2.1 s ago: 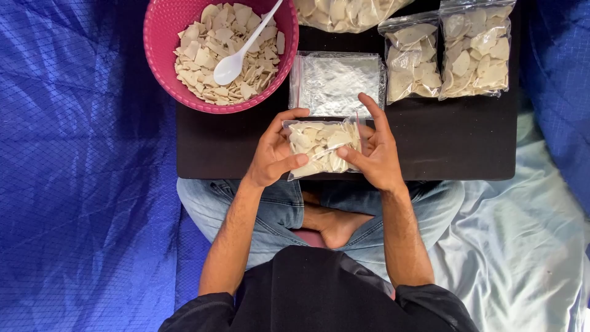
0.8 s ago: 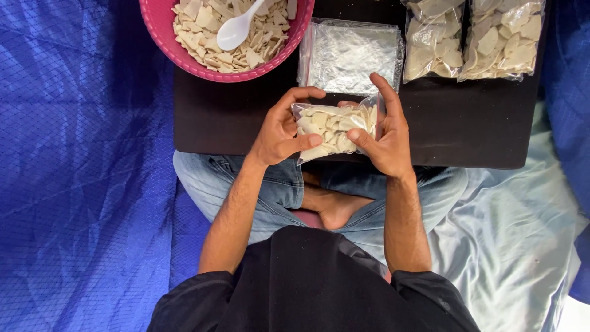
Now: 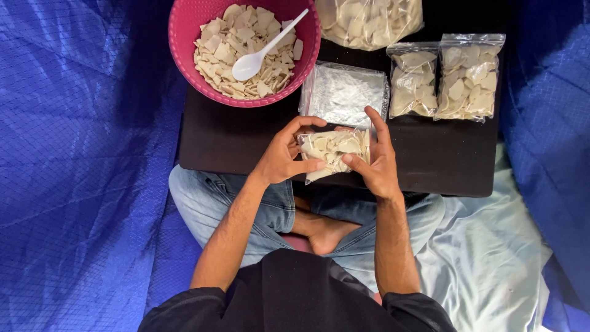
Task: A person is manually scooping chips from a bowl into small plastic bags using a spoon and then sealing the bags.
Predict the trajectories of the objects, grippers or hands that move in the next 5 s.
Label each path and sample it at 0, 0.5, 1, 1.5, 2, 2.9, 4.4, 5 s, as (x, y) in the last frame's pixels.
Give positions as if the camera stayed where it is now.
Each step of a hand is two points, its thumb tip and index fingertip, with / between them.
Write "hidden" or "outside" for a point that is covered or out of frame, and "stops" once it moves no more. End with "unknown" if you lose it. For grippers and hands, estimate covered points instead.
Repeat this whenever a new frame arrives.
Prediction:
small zip bag filled with chips: (334, 151) (336, 151) (361, 149) (396, 144) (439, 84) (454, 70) (438, 68) (438, 68)
left hand: (324, 169)/(323, 123) (328, 157)/(325, 122) (352, 169)/(352, 137) (391, 145)/(391, 139) (440, 81)/(413, 51) (451, 63)/(438, 46) (284, 128)/(281, 127) (321, 126)/(321, 107)
right hand: (338, 161)/(365, 114) (344, 156)/(371, 109) (370, 156)/(421, 102) (397, 156)/(412, 143) (448, 113)/(469, 94) (465, 98)/(476, 89) (313, 105)/(326, 88) (330, 100)/(329, 96)

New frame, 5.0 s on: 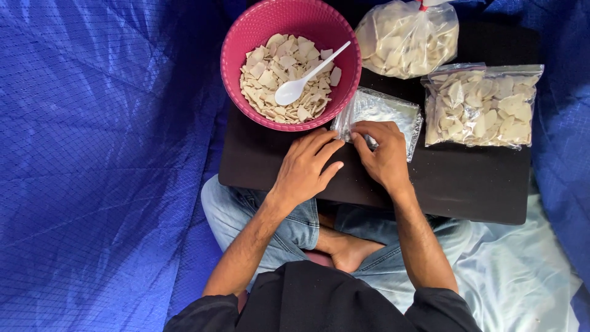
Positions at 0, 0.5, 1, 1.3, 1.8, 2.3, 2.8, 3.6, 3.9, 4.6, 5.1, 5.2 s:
empty clear zip bag: (380, 120) (396, 115) (437, 162) (404, 175) (370, 187) (340, 171) (295, 187) (296, 182) (301, 182) (282, 183) (273, 195) (266, 199)
left hand: (343, 160)/(343, 141) (355, 162)/(348, 129) (373, 174)/(391, 140) (371, 179)/(375, 165) (336, 187)/(339, 175) (334, 217)/(319, 196) (305, 248)/(307, 177) (317, 260)/(312, 193) (319, 224)/(317, 199) (293, 222)/(289, 211) (283, 226)/(278, 224) (279, 224)/(290, 226)
right hand: (352, 134)/(350, 130) (412, 135)/(411, 129) (467, 186)/(466, 170) (451, 194)/(447, 174) (407, 198)/(400, 195) (346, 211)/(350, 207) (314, 218)/(310, 221) (310, 216)/(306, 217) (306, 219)/(299, 216) (301, 224)/(295, 215) (297, 216)/(286, 207) (285, 214)/(284, 210)

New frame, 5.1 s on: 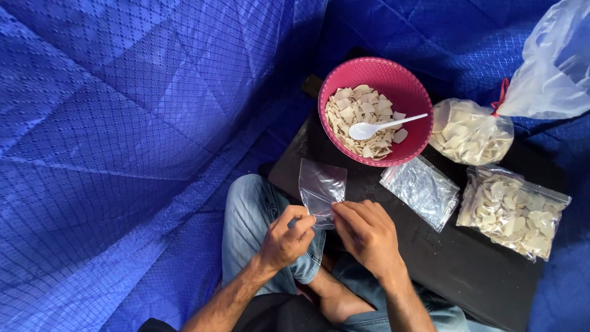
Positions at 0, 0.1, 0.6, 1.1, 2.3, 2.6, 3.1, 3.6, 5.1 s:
empty clear zip bag: (322, 191) (317, 191) (312, 179) (318, 170) (328, 208) (316, 202) (313, 196) (330, 189) (354, 204)
white plastic spoon: (383, 125) (383, 125) (380, 121) (359, 202) (335, 217) (339, 211) (329, 209) (340, 208) (344, 214)
left hand: (308, 225)/(313, 219) (309, 221)/(322, 225) (312, 208)/(312, 199) (309, 198)/(315, 185) (311, 207)/(313, 207) (315, 213)/(321, 210) (328, 209)/(320, 196) (339, 229)/(335, 188) (353, 228)/(344, 192)
right hand: (335, 218)/(333, 206) (333, 210)/(333, 206) (398, 123)/(389, 118) (379, 225)/(373, 209) (351, 232)/(353, 235) (355, 234)/(355, 225) (355, 231)/(351, 221) (351, 235)/(348, 232) (358, 236)/(350, 243)

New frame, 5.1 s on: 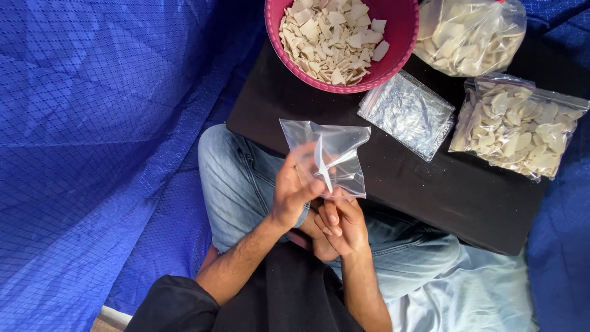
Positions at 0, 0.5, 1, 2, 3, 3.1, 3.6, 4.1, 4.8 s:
empty clear zip bag: (327, 157) (315, 151) (300, 155) (310, 149) (276, 118) (279, 117) (308, 142) (313, 158) (305, 139)
white plastic spoon: (324, 168) (336, 167) (303, 167) (324, 162) (347, 172) (363, 161) (339, 146) (359, 155) (347, 189)
left hand: (324, 184)/(318, 144) (279, 150)/(287, 145) (328, 174)/(310, 136) (273, 144)/(292, 129) (233, 116)/(255, 113) (236, 113)/(256, 112) (269, 143)/(293, 135) (333, 221)/(341, 144) (299, 163)/(325, 134)
right hand: (339, 190)/(330, 199) (343, 194)/(333, 198) (334, 191)/(333, 184) (342, 187)/(331, 192) (363, 195)/(348, 193) (374, 193)/(361, 188) (358, 184)/(344, 187) (370, 197)/(354, 198) (364, 224)/(364, 212)

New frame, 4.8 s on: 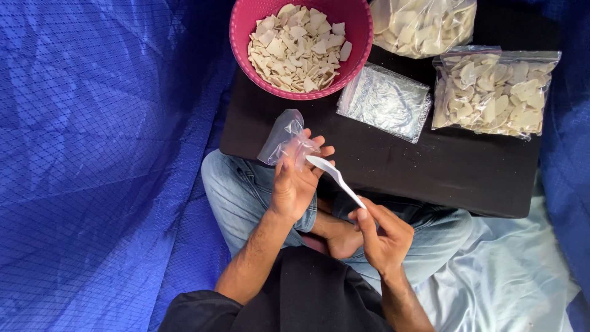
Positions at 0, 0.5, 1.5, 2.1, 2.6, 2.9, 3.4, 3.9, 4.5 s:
empty clear zip bag: (287, 140) (309, 149) (338, 158) (322, 143) (325, 149) (330, 155) (315, 158) (318, 156) (314, 160)
white plastic spoon: (336, 178) (327, 170) (356, 155) (324, 163) (322, 157) (335, 153) (319, 170) (327, 164) (308, 175)
left hand: (284, 162)/(306, 131) (341, 179)/(345, 161) (352, 192)/(344, 198) (328, 174)/(323, 190) (324, 178)/(322, 184) (319, 181)/(316, 185) (291, 151)/(300, 176) (298, 158)/(304, 171) (333, 169)/(309, 142)
right hand: (359, 208)/(357, 197) (349, 201)/(347, 190) (368, 188)/(367, 180) (345, 193)/(341, 184) (346, 187)/(335, 195) (357, 185)/(352, 184) (344, 199)/(342, 195) (349, 191)/(345, 187) (330, 200)/(329, 194)

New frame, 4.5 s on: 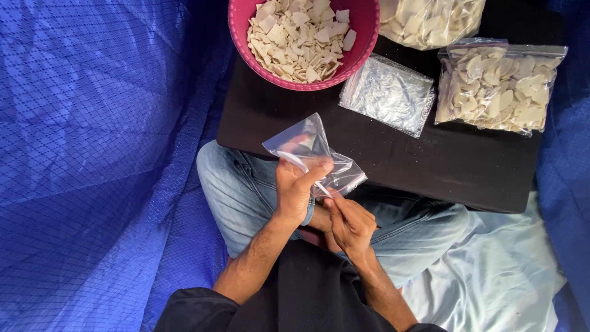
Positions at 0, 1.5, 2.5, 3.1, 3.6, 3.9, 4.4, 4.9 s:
empty clear zip bag: (312, 157) (298, 154) (279, 142) (271, 124) (250, 140) (224, 107) (227, 90) (237, 78)
white plastic spoon: (306, 172) (305, 177) (317, 168) (340, 152) (356, 65) (305, 20) (300, 23) (306, 24)
left hand: (331, 167)/(307, 138) (309, 159)/(290, 130) (333, 166)/(331, 138) (315, 146)/(310, 130) (259, 130)/(242, 123) (246, 118)/(197, 79) (252, 103)/(193, 56) (268, 94)/(207, 39)
right hand: (328, 197)/(327, 191) (328, 197)/(323, 189) (342, 194)/(340, 186) (361, 161)/(361, 155) (402, 52)/(399, 52) (328, 5)/(326, 5) (320, 5)/(322, 11) (343, 1)/(341, 4)

